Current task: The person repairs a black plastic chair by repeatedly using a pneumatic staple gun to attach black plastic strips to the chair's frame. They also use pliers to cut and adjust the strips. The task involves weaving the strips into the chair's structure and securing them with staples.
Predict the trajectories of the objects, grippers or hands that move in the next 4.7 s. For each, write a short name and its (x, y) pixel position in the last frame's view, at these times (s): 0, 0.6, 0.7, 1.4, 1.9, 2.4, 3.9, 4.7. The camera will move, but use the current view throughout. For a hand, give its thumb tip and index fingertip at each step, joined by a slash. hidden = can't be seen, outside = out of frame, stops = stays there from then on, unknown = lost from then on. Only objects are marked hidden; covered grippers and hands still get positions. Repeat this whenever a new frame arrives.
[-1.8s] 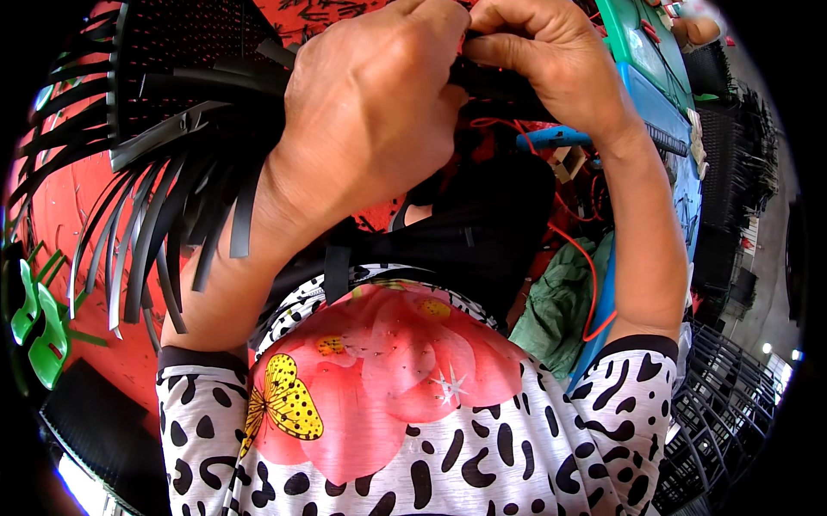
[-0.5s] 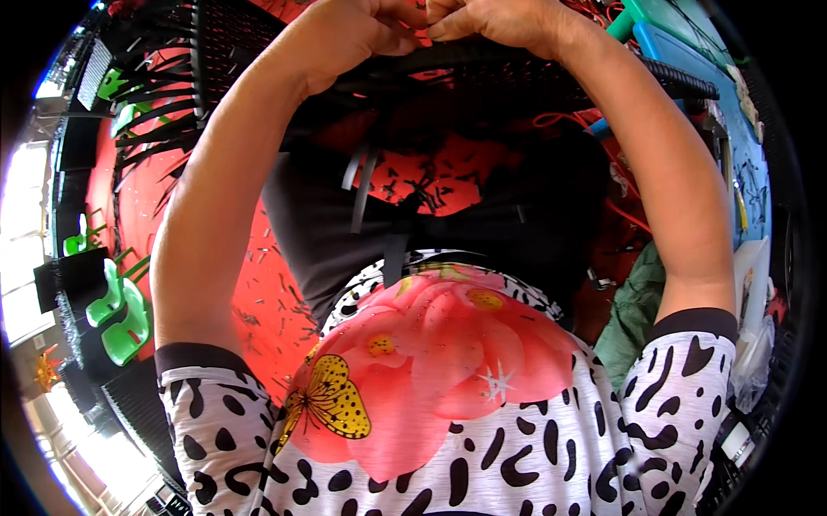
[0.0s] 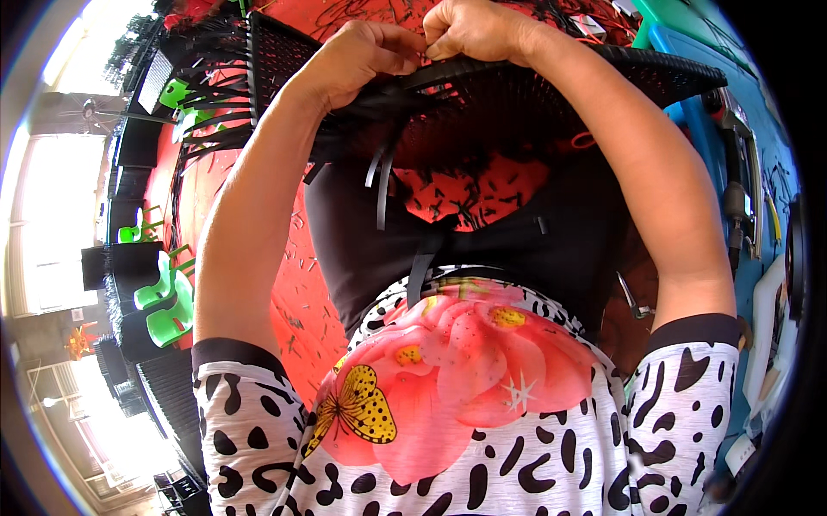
black woven chair: (433, 110) (438, 95) (437, 89) (486, 86) (517, 76) (479, 44) (460, 76) (346, 99)
grey pneumatic staple gun: (739, 174) (739, 174) (739, 174) (739, 174) (739, 174) (751, 111) (596, 2) outside
black plastic strip: (424, 58) (418, 26) (418, 24) hidden hidden hidden hidden hidden
left hand: (411, 68)/(423, 47) (372, 32)/outside (371, 34)/(407, 7) (433, 59)/(438, 26) (399, 55)/(407, 34) (413, 21)/(411, 0) (455, 23)/(446, 14) (457, 40)/(454, 20)
right hand: (431, 58)/(434, 56) (426, 38)/(432, 36) (429, 39)/(436, 39) (431, 31)/(440, 32) (582, 38)/(581, 9) (720, 83)/(737, 61) (652, 140)/(649, 123) (626, 115)/(629, 116)

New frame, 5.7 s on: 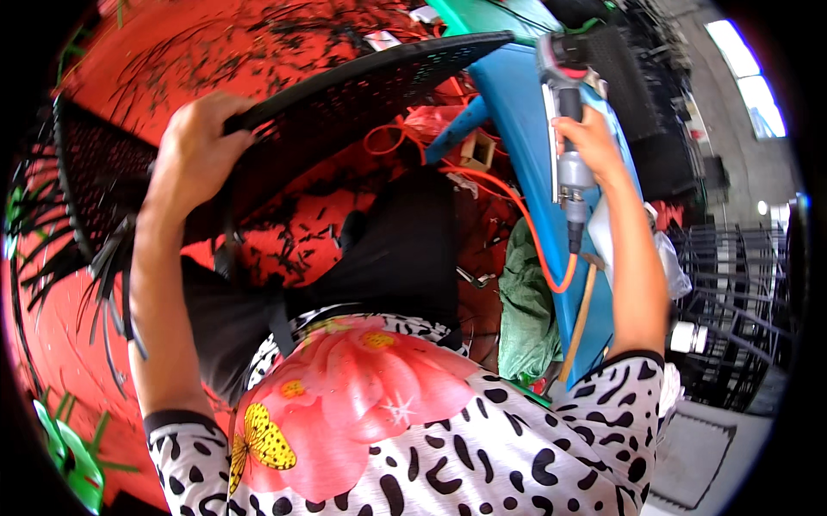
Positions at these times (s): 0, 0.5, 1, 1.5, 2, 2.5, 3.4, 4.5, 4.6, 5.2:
black woven chair: (304, 135) (329, 101) (329, 105) (315, 124) (258, 140) (252, 159) (314, 128) (268, 128) (262, 127) (252, 147)
grey pneumatic staple gun: (569, 129) (541, 131) stops
wooden-handled hammer: (581, 316) (581, 316) (581, 316) (581, 316) (582, 326) (274, 116) (563, 287) (582, 313) stops
yellow-handled pliers: (592, 169) (592, 169) (592, 169) (592, 169) (592, 169) (592, 169) (592, 169) (617, 134) (580, 97) (284, 86)
black plastic strip: hidden hidden hidden hidden hidden hidden hidden (230, 73) (234, 86) (260, 94)
left hand: (241, 140)/(247, 106) (198, 128)/(211, 102) (197, 122)/(209, 95) (221, 116)/(232, 88) (239, 116)/(244, 87) (252, 119)/(255, 90) (243, 83)/(237, 67) (229, 86)/(232, 58) (230, 84)/(237, 70) (252, 88)/(259, 83)
right hand: (550, 119)/(556, 125) (547, 112)/(568, 113) (580, 177)/(600, 167) (585, 292)/(616, 283) (582, 294)/(586, 282) (325, 109)/(302, 50) (558, 291)/(567, 268) (605, 135)/(615, 126) (564, 106)/(576, 74) (356, 91)/(341, 50)

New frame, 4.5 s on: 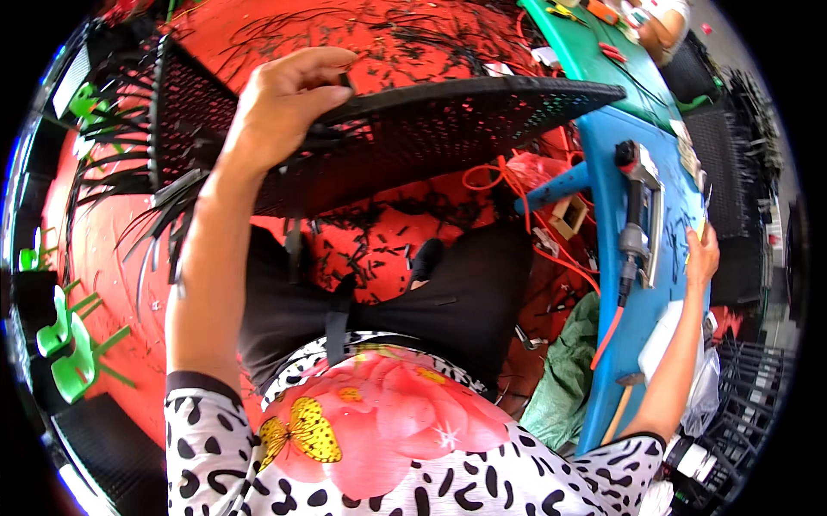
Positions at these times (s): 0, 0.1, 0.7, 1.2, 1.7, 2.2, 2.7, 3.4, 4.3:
black woven chair: (375, 148) (369, 147) (355, 166) (333, 185) (333, 185) (336, 182) (324, 185) (352, 195) (247, 201)
yellow-handled pliers: (700, 230) (677, 190) (403, 122) (645, 250) (612, 339) (612, 339) (612, 339) (612, 339) hidden
black plastic strip: (345, 80) (347, 95) (373, 111) hidden hidden hidden hidden hidden hidden
black plastic strip: hidden hidden hidden hidden hidden (360, 205) (410, 72) (428, 113) (377, 121)
left hand: (341, 93)/(349, 65) (343, 92)/(353, 80) (365, 103)/(373, 100) (353, 114)/(379, 68) (334, 71)/(363, 54) (429, 355)/(442, 339) (425, 259)/(435, 245) (371, 145)/(378, 125) (371, 159)/(351, 147)
right hand: (689, 227)/(701, 219) (660, 193)/(677, 161) (469, 134)/(462, 88) (635, 254)/(652, 228) (537, 212)/(538, 178) (386, 141)/(370, 88) (383, 107)/(387, 101) (382, 148)/(395, 153) (355, 76)/(394, 87)

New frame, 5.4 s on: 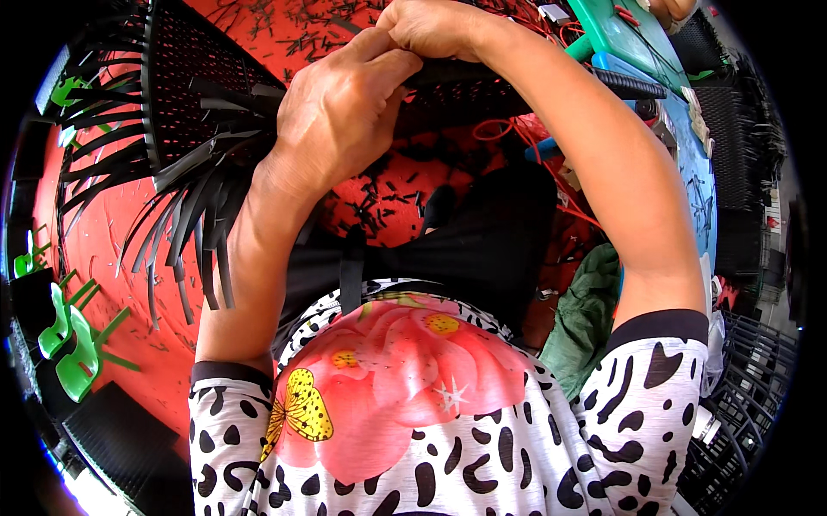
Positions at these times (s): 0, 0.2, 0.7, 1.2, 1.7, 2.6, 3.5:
black woven chair: (420, 103) (418, 104) (411, 99) (413, 96) (406, 104) (412, 102) (440, 100)
grey pneumatic staple gun: (662, 129) (662, 129) (662, 129) (662, 129) (662, 129) (662, 129) (656, 170)
black plastic strip: (351, 28) (391, 30) (409, 50) (413, 59) (430, 74) (402, 45) hidden
left hand: (390, 90)/(409, 61) (389, 95)/(410, 65) (383, 96)/(410, 67) (378, 93)/(412, 68) (385, 92)/(408, 67) (391, 92)/(382, 76) (369, 89)/(381, 61)
right hand: (389, 52)/(390, 53) (402, 35)/(371, 4) (412, 39)/(396, 50) (410, 55)/(396, 54) (433, 48)/(445, 35) (391, 21)/(401, 24) (648, 139)/(682, 149)

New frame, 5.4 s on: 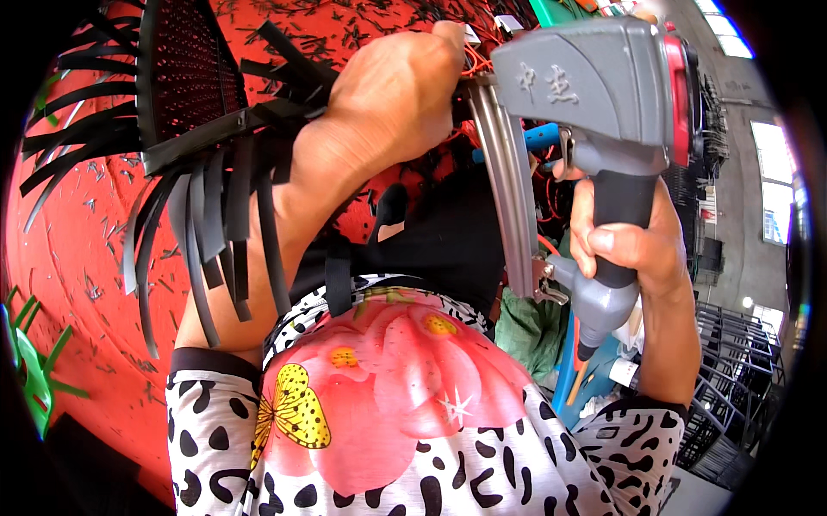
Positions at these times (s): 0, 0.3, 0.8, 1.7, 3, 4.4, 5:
black woven chair: (278, 116) (283, 99) (450, 111) (433, 100) (405, 101) (401, 108) (411, 114)
grey pneumatic staple gun: (594, 155) (636, 173) (603, 191) (602, 173) stops
yellow-handled pliers: hidden hidden hidden (621, 226) (526, 71) (629, 235) (629, 235)
black plastic strip: hidden hidden hidden hidden hidden (479, 80) (493, 54)
left hand: (426, 88)/(440, 46) (414, 82)/(435, 25) (411, 58)/(400, 21) (381, 27)/outside (420, 34)/(425, 32) (405, 43)/(434, 39) (396, 81)/(402, 59)
right hand: (596, 235)/(565, 190) (624, 231)/(608, 219) (594, 174)/(606, 173) (623, 231)/(631, 218) (520, 90)/(531, 67) (460, 86)/(459, 80) (473, 56)/(453, 65)

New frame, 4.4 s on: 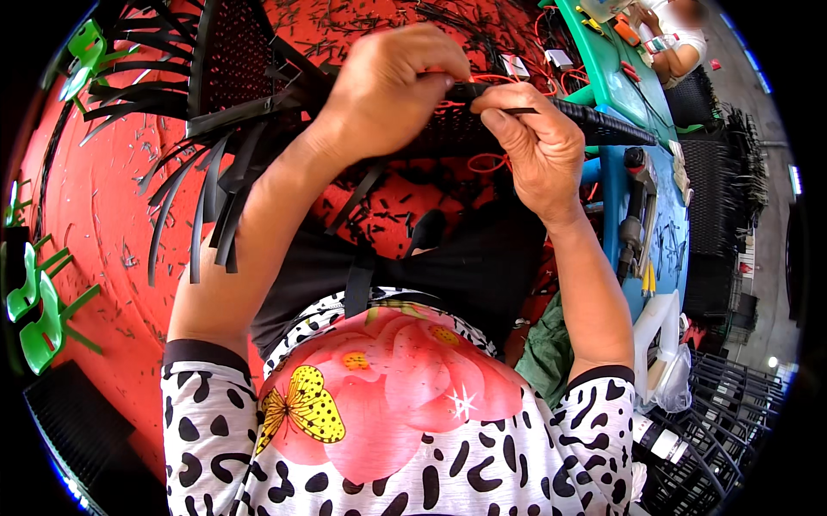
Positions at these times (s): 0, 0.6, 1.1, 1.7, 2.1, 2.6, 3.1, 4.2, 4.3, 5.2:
black woven chair: (426, 132) (440, 138) (453, 138) (456, 129) (452, 123) (450, 128) (443, 126) (445, 133) (451, 135) (455, 140)
black plastic strip: (498, 108) (510, 83) (542, 72) (461, 63) (444, 63) (440, 60) (446, 67) (454, 96) (458, 97) hidden
left hand: (433, 72)/(458, 68) (427, 107)/(434, 86) (443, 106)/(448, 87) (439, 112)/(442, 93) (432, 103)/(458, 76) (428, 101)/(454, 78) (417, 106)/(461, 82) (418, 111)/(437, 85) stops
right hand: (479, 113)/(479, 107) (489, 84)/(474, 93) (522, 80)/(514, 115) (438, 15)/(467, 30) (421, 46)/(441, 58) (458, 83)/(433, 77) (448, 71)/(431, 68) (470, 98)/(476, 89) (469, 88)/(472, 79) (488, 68)/(493, 60)

